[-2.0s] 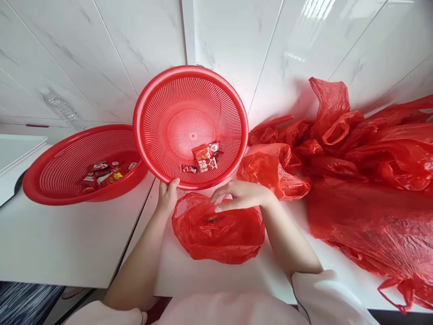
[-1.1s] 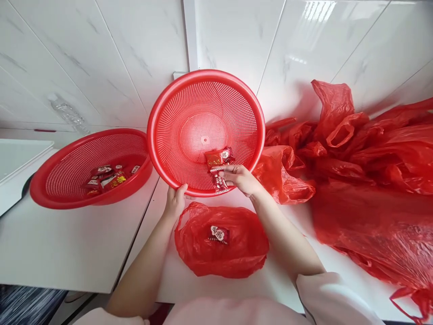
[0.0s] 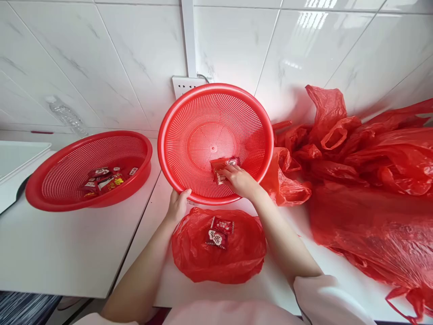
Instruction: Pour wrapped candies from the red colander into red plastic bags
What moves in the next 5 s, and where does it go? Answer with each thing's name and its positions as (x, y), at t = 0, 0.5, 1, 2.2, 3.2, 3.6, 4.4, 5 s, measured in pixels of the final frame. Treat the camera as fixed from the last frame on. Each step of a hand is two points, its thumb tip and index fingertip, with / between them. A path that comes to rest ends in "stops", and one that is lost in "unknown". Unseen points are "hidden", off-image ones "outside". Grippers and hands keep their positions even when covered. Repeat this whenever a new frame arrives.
red plastic colander: (215, 144) (205, 144) (197, 141) (192, 139) (196, 141) stops
red and white patterned candy: (221, 177) (216, 190) hidden hidden hidden hidden hidden hidden
square red candy packet with gold print: (219, 165) (219, 165) (219, 165) (218, 232) (224, 241) stops
small red and gold candy: hidden hidden hidden (203, 172) (220, 192) (228, 193) (243, 231) (243, 231)
small dark candy with white print: (233, 162) (233, 162) (233, 162) (233, 162) (233, 162) (233, 162) (218, 174) (194, 242)
left hand: (190, 188)/(190, 186) (184, 186)/(184, 184) (179, 184)/(179, 181) (176, 184)/(174, 180) stops
right hand: (226, 180)/(218, 173) (218, 195)/(214, 193) unknown

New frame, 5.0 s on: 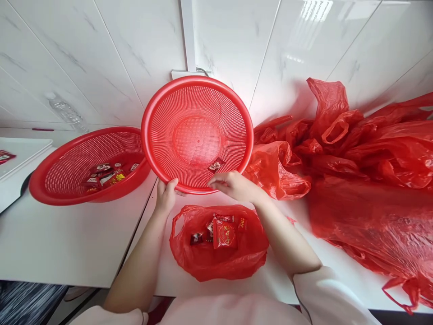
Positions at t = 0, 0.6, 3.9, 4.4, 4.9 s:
red plastic colander: (197, 135) (197, 135) (77, 174) stops
red plastic bag: (219, 242) (219, 242) (219, 242) (222, 240) (233, 205)
dark red candy packet: (216, 165) (221, 182) (233, 239) (233, 239) hidden
right hand: (216, 185)/(209, 186) (220, 188)/(212, 183) (158, 209)/(150, 202) (268, 230)/(270, 228) unknown

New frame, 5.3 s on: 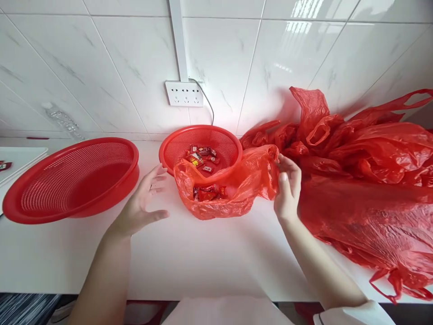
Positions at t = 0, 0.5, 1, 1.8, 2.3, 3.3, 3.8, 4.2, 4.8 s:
red plastic bag: (223, 187) (223, 189) (216, 199) (225, 195) (222, 197) (216, 196) (218, 195) (216, 196) (216, 208)
left hand: (175, 209)/(167, 170) (199, 185)/(199, 184) (200, 153)/(219, 162) (222, 171)/(222, 180) (225, 179)/(224, 179) (208, 160)/(223, 173) (214, 173)/(228, 183) (208, 165)/(217, 169) (202, 169)/(207, 185)
right hand: (279, 175)/(281, 160) (244, 172)/(246, 165) (225, 164)/(219, 160) (241, 154)/(238, 152) (219, 192)/(219, 162) (239, 177)/(232, 177) (230, 186)/(221, 174) (222, 192)/(225, 193) (222, 195)/(219, 197)

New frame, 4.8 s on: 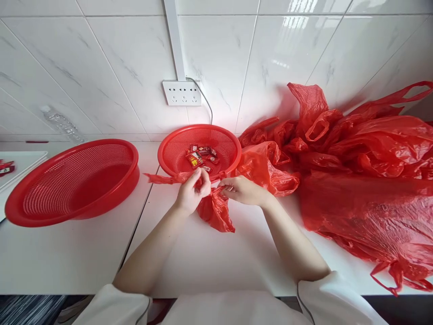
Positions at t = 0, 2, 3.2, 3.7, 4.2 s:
red plastic bag: hidden hidden (272, 151) (227, 182) (221, 180)
left hand: (202, 168)/(207, 183) (188, 190)/(189, 192) (212, 187)/(202, 160) (201, 161)/(205, 163) (191, 158)/(201, 159)

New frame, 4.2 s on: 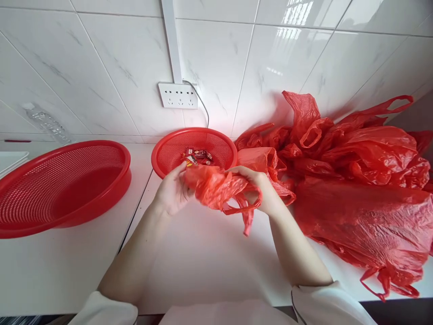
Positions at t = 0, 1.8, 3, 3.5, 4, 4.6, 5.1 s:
red plastic bag: (218, 188) (226, 201) (210, 220) (210, 222) (214, 233) (208, 225) (209, 224)
left hand: (187, 164)/(198, 165) (163, 169)/(172, 156) (192, 232)/(193, 213) (189, 241)/(198, 216) (195, 238)/(200, 213) (177, 179)/(175, 196) (173, 187)/(184, 183)
right hand: (236, 190)/(225, 178) (242, 188)/(250, 197) (238, 213)/(233, 211) (229, 222)/(216, 205) (222, 231)/(207, 219) (209, 226)/(197, 207) (205, 205)/(198, 200)

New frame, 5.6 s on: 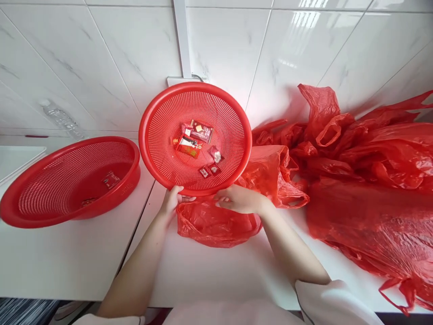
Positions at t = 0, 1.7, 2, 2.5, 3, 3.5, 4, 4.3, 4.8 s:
red plastic colander: (195, 139) (205, 137) (209, 138) (199, 135) (201, 134) (204, 135) (203, 136) (217, 142) (202, 133)
small red and white candy: (205, 172) (207, 179) (211, 183) (217, 172) (219, 171) (212, 212) stops
small red candy with white patch: (216, 154) hidden hidden hidden hidden hidden hidden (216, 177) (222, 170)
left hand: (185, 187)/(191, 184) (192, 189)/(198, 184) (193, 189)/(198, 183) (189, 187)/(195, 182) (189, 186)/(194, 182) (191, 188)/(194, 181) (190, 187)/(192, 180) (196, 191)/(199, 184) (188, 187)/(193, 180)
right hand: (218, 203)/(213, 202) (215, 184)/(209, 179) (212, 184)/(205, 180) (220, 172)/(218, 166) (222, 172)/(218, 167) (218, 177)/(214, 175) (213, 190)/(209, 178) (215, 184)/(210, 179) (221, 175)/(218, 172)

